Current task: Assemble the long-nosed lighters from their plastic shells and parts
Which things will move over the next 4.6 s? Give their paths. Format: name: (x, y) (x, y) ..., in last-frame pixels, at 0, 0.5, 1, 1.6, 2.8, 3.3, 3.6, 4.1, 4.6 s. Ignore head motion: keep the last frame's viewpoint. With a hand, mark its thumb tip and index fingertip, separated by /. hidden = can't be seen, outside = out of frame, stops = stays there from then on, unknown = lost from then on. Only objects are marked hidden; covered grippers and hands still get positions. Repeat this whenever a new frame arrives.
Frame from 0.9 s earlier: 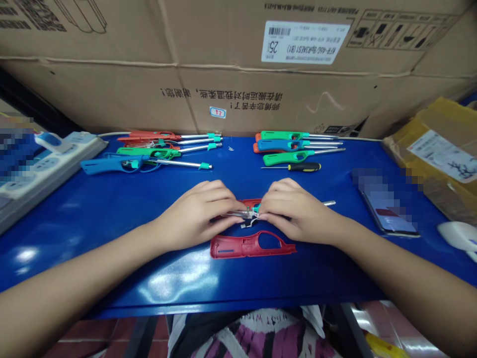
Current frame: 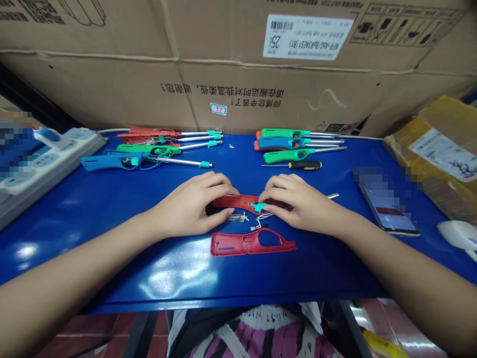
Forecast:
orange-red lighter shell half: (246, 203) (247, 202) (245, 198) (245, 189) stops
dark red lighter shell half: (252, 243) (252, 243) (252, 243) (252, 243) (246, 222) (246, 220) stops
clear lighter gas tank: (233, 218) (233, 218) (233, 218) (229, 218) (238, 206) stops
metal nozzle tube with wires: (302, 203) (301, 202) (303, 201) (306, 204) (313, 218) (311, 210) (306, 216) stops
left hand: (233, 210)/(240, 200) (234, 204)/(234, 196) (235, 203)/(239, 193) (238, 224)/(237, 206) (234, 227)/(233, 218) stops
right hand: (264, 208)/(261, 206) (265, 207)/(268, 202) (268, 195)/(274, 198) (293, 212)/(286, 206) (298, 224)/(296, 225) (292, 216)/(291, 214) (287, 223)/(290, 219) (293, 217)/(292, 220) (289, 220)/(292, 220)

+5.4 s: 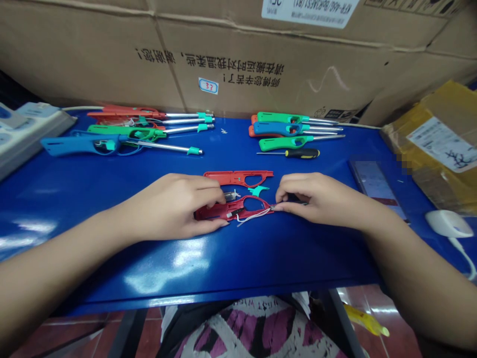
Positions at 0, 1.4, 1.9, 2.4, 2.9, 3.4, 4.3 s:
metal nozzle tube with wires: (302, 204) (299, 201) (299, 205) (296, 207) (293, 209) (293, 211) (289, 211)
left hand: (223, 220)/(219, 211) (231, 207)/(231, 203) (232, 207)/(231, 203) (232, 209)/(229, 206) (231, 211)/(228, 210) (232, 214)/(229, 211) (232, 209)/(229, 208)
right hand: (278, 209)/(282, 208) (259, 225)/(239, 217) (266, 227)/(266, 231) (268, 201)/(250, 199) (266, 217)/(262, 215) (267, 217)/(259, 217) (264, 217)/(253, 218)

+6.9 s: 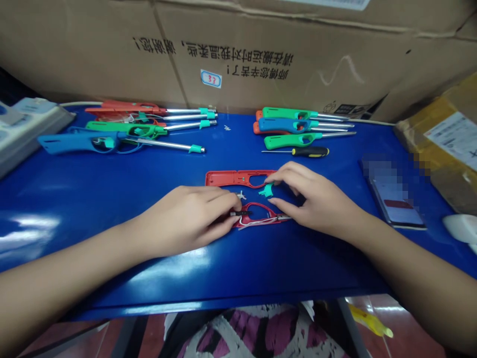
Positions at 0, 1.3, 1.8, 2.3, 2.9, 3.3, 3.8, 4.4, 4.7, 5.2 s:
green plastic trigger: (267, 191) (263, 213) (259, 217) (256, 215) (258, 215) (254, 216) (254, 216) (255, 217) (255, 218) (258, 220)
right hand: (274, 199)/(266, 185) (261, 206)/(264, 214) (256, 208)/(256, 215) (254, 210)/(249, 211) (262, 208)/(265, 216) (261, 225)/(263, 221) (262, 224)/(269, 222) (271, 225)/(270, 228) (268, 226)/(271, 230) (271, 226)/(275, 233)

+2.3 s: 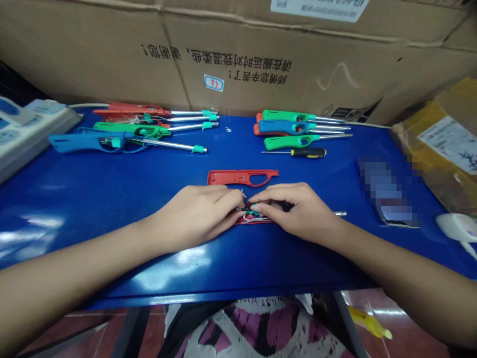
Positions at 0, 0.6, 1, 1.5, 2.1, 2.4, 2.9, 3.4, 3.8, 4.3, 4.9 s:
left hand: (241, 213)/(234, 212) (241, 213)/(235, 212) (241, 214)/(236, 212) (240, 217)/(242, 213) (240, 216)/(238, 213) (240, 218)/(245, 211) stops
right hand: (255, 207)/(249, 208) (262, 206)/(264, 213) (261, 221)/(262, 217) (262, 220)/(269, 219) (270, 221)/(269, 225) (267, 222)/(270, 227) (270, 221)/(274, 229) stops

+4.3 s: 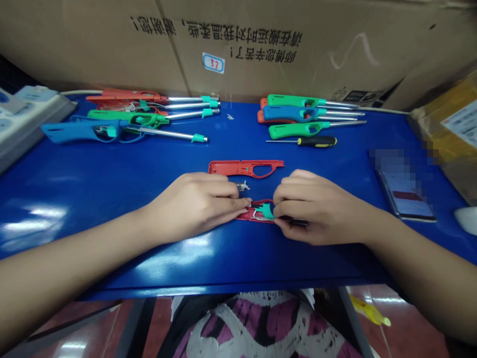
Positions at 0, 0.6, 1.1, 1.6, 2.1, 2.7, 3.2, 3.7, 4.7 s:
dark red lighter shell half: (245, 214) (245, 213) (245, 212) (245, 212) (246, 211) (245, 210) (245, 204) (244, 204) (241, 205)
green plastic trigger: (265, 211) (266, 210) (264, 208) (262, 207) (263, 206) (261, 207) (257, 206) stops
metal nozzle tube with wires: hidden hidden hidden hidden hidden hidden (311, 201) (315, 196) (307, 192)
left hand: (245, 213)/(249, 209) (244, 212)/(247, 208) (243, 211)/(246, 204) (245, 209)/(240, 211) (244, 218)/(248, 207) (242, 218)/(260, 198) (249, 218)/(264, 203) (252, 211)/(270, 207) (248, 213)/(253, 201)
right hand: (278, 216)/(282, 223) (278, 216)/(280, 222) (276, 217)/(279, 221) (277, 216)/(277, 218) (276, 215)/(277, 218) (274, 212)/(277, 210) (267, 214)/(264, 196) (265, 210)/(253, 190) (262, 207)/(257, 208)

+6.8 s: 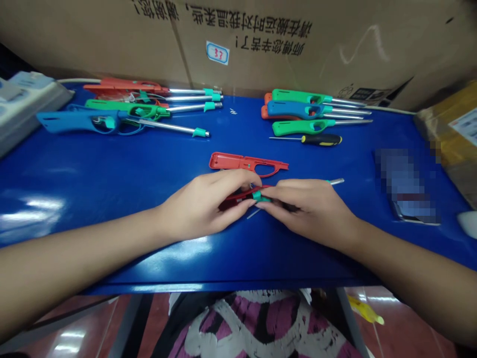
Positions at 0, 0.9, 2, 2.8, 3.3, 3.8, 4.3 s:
green plastic trigger: (259, 197) (254, 191) stops
metal nozzle tube with wires: (312, 187) (293, 187) (298, 194) (297, 194) (298, 194) stops
left hand: (250, 202)/(259, 188) (244, 194)/(252, 185) (245, 202)/(246, 201) (245, 203)/(244, 204) (247, 204)/(248, 203) (245, 206)/(251, 203) (231, 177)/(232, 173)
right hand: (262, 204)/(258, 202) (276, 198)/(272, 189) (278, 197)/(270, 198) (280, 200)/(270, 202) (281, 200)/(269, 201) (281, 196)/(273, 196) (281, 199)/(276, 196)

